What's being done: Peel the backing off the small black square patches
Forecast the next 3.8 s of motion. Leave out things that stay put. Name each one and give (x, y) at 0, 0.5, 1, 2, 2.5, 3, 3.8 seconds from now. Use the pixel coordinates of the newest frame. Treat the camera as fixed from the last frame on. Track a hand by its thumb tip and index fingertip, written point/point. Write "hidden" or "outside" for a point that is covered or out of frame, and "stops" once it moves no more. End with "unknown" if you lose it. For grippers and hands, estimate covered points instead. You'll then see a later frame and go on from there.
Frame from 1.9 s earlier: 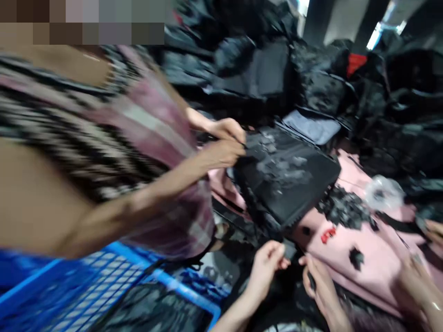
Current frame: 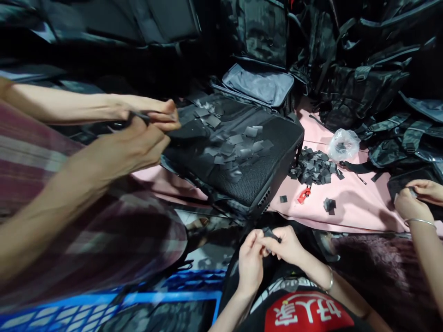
small black square patch: (269, 234) (248, 240) (265, 234) (273, 243) (277, 238) (333, 201) hidden
left hand: (265, 233)/(263, 242) (235, 224)/(232, 240) (238, 235)/(235, 230) (270, 239)/(266, 247) (278, 236)/(274, 243) (263, 229)/(260, 232) (269, 233)/(265, 232)
right hand: (260, 239)/(270, 253) (245, 265)/(263, 280) (263, 235)/(257, 234) unknown

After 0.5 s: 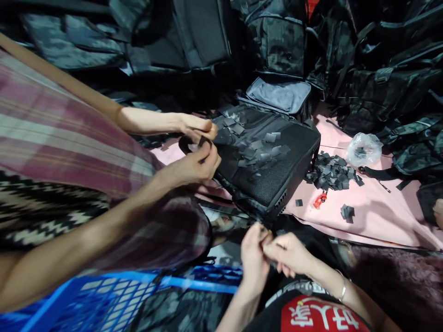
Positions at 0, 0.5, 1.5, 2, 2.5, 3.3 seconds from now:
small black square patch: (265, 237) (280, 233) (287, 244) (292, 239) (350, 208) hidden
left hand: (254, 221)/(251, 235) (257, 232)/(254, 227) (284, 239)/(281, 247) (292, 237)/(289, 244) (278, 229)/(275, 232) (284, 233)/(280, 232)
right hand: (262, 260)/(278, 277) (279, 234)/(273, 233) unknown

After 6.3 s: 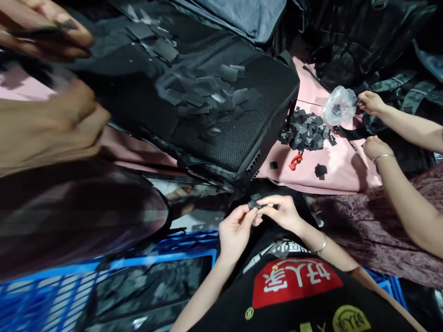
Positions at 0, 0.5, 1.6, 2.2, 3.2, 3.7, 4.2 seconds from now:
small black square patch: (254, 203) (257, 217) (258, 214) (258, 213) (263, 206) (261, 204) (277, 198)
left hand: (256, 211)/(258, 210) (258, 218)/(251, 234) (254, 214)/(252, 234) (248, 212)/(248, 230) (255, 210)/(255, 214) (259, 209)/(255, 213) (214, 221)/(209, 221)
right hand: (257, 211)/(255, 207) (258, 219)/(262, 225) (256, 219)/(258, 219) (261, 201)/(265, 217) (261, 208)/(269, 219) (258, 207)/(270, 217) (267, 193)/(276, 206)

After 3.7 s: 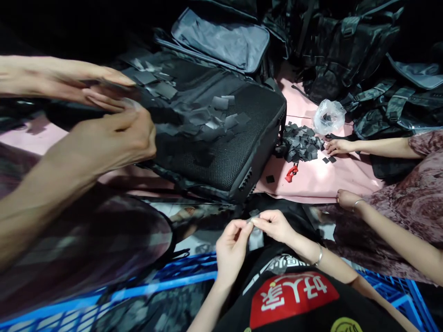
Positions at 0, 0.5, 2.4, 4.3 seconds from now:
small black square patch: (253, 219) (269, 212) (333, 173) (337, 170)
left hand: (254, 224)/(251, 229) (213, 240)/(208, 240) (246, 215)/(242, 225) (268, 217)/(266, 215)
right hand: (253, 222)/(267, 231) (262, 207)/(273, 219) (330, 174)/(325, 176) (314, 190)/(311, 187)

